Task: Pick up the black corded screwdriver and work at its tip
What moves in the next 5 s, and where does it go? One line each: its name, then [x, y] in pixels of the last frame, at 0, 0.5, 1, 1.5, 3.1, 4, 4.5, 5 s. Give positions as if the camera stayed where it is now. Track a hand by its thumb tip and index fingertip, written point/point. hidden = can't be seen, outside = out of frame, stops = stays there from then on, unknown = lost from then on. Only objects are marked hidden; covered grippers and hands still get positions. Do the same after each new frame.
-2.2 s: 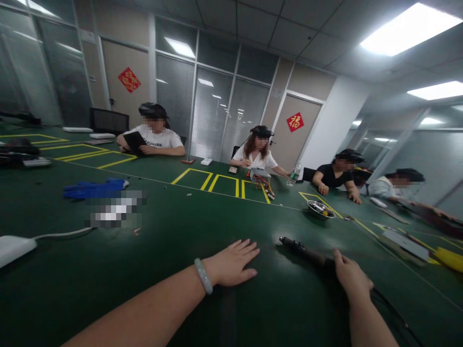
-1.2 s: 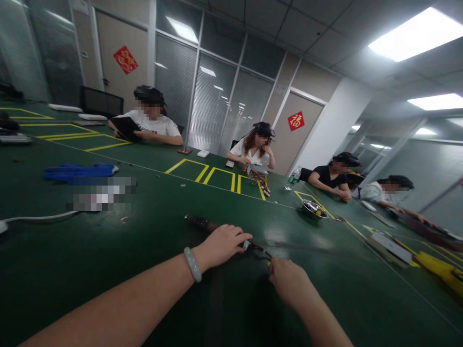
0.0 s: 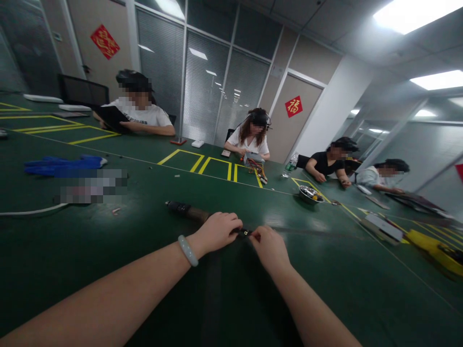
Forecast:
black corded electric screwdriver: [203, 216] [202, 216] [202, 216] [202, 216] [292, 248] [331, 255] stops
left hand: [237, 234]/[239, 231] [239, 234]/[240, 231] [240, 233]/[241, 232] [242, 233]/[240, 231] [237, 252]/[241, 223] [239, 259]/[250, 238] [235, 267]/[252, 240] [238, 264]/[252, 240]
right hand: [254, 236]/[253, 239] [247, 235]/[246, 238] [247, 235]/[245, 237] [247, 236]/[246, 238] [332, 262]/[330, 261] [230, 248]/[228, 225] [208, 277]/[211, 232] [215, 272]/[212, 232]

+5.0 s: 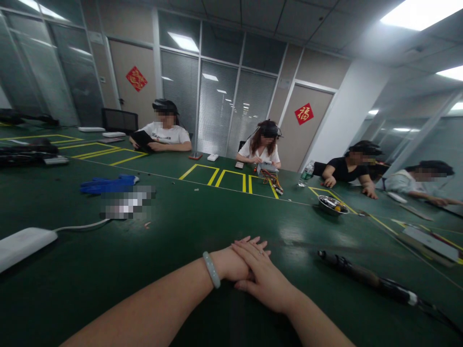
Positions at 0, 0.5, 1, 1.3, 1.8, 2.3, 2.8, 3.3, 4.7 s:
black corded electric screwdriver: [365, 276] [365, 276] [364, 272] [360, 270] [252, 240] [246, 239] [219, 231] stops
right hand: [239, 289]/[234, 247] [240, 287]/[234, 248] [368, 252]/[372, 265] [363, 251]/[363, 263] [263, 251]/[263, 231] [303, 261]/[302, 261] [283, 264]/[292, 264] [282, 253]/[279, 255] [269, 251]/[266, 253]

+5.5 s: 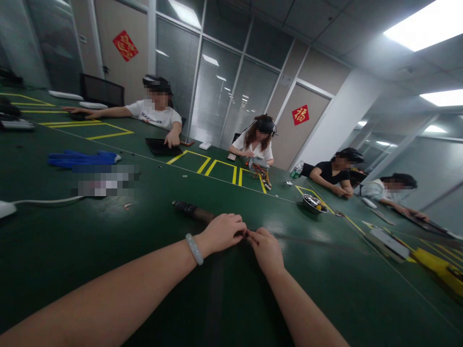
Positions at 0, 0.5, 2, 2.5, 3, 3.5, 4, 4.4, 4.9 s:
black corded electric screwdriver: [205, 216] [201, 215] [331, 261] [331, 261] [303, 247] [286, 238] [218, 225] [216, 224] [204, 223]
left hand: [243, 237]/[243, 235] [239, 236]/[243, 231] [242, 244]/[246, 225] unknown
right hand: [250, 237]/[245, 233] [249, 235]/[244, 234] [258, 234]/[260, 218] [219, 246]/[217, 224] unknown

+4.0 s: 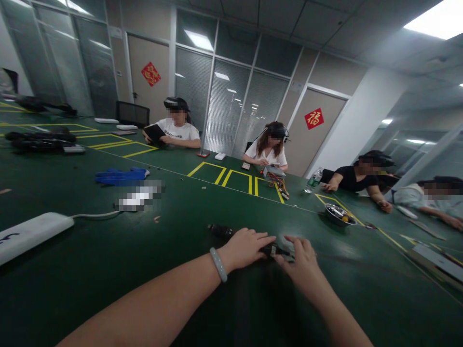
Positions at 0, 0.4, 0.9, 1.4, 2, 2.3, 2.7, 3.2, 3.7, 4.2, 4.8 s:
black corded electric screwdriver: [241, 239] [238, 238] [227, 237] [225, 236] [222, 235] [222, 235] [223, 235] [327, 265] [354, 275] stops
left hand: [268, 256]/[276, 236] [261, 255]/[270, 240] [258, 256]/[260, 246] [261, 255]/[262, 252] [262, 255]/[261, 251] [261, 256]/[261, 250] [259, 258]/[263, 242] [252, 267]/[252, 235] [267, 259]/[264, 244] [263, 275]/[271, 253] [271, 269]/[272, 248]
right hand: [280, 253]/[286, 240] [303, 278]/[297, 274] [279, 264]/[275, 264] [272, 256]/[268, 255] [269, 255]/[265, 254] [267, 253]/[265, 253] [268, 253]/[267, 254] [378, 292]/[377, 294] [331, 263]/[330, 251] [244, 289]/[243, 248] [330, 250]/[343, 240]

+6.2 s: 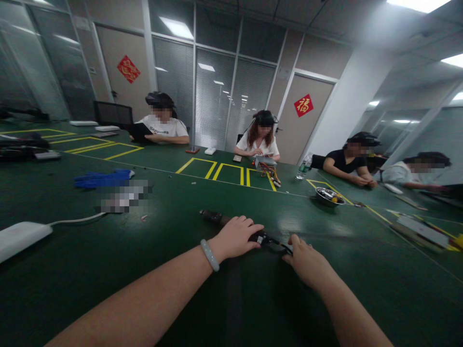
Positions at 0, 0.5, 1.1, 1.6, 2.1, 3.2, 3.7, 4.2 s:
black corded electric screwdriver: [231, 225] [215, 225] [215, 224] [214, 224] [214, 225] [214, 225] [285, 235] [348, 249]
left hand: [262, 247]/[264, 227] [248, 237]/[252, 222] [255, 238]/[256, 234] [255, 238]/[256, 235] [256, 242]/[256, 238] [256, 241]/[259, 234] [253, 245]/[261, 218] [255, 248]/[256, 226]
right hand: [286, 256]/[288, 248] [278, 240]/[281, 238] [280, 252]/[282, 256] [271, 256]/[270, 254] [269, 239]/[268, 240] [262, 238]/[262, 238] [327, 247]/[324, 246] [368, 256]/[372, 243]

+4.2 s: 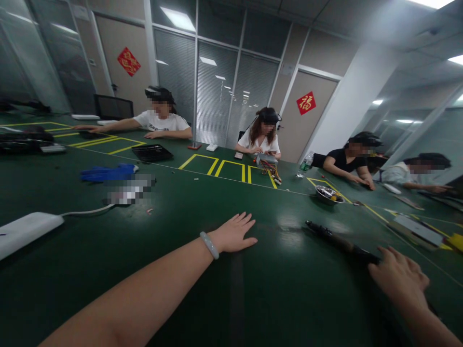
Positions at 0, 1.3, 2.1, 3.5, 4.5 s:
black corded electric screwdriver: [345, 245] [342, 245] [234, 226] [219, 221] [217, 222]
left hand: [256, 241]/[257, 221] [258, 241]/[258, 217] [262, 245]/[269, 221] [255, 236]/[259, 231] [259, 236]/[260, 233]
right hand: [364, 251]/[368, 240] [376, 252]/[375, 252] [270, 222]/[261, 222] [276, 230]/[271, 229] [268, 239]/[268, 239]

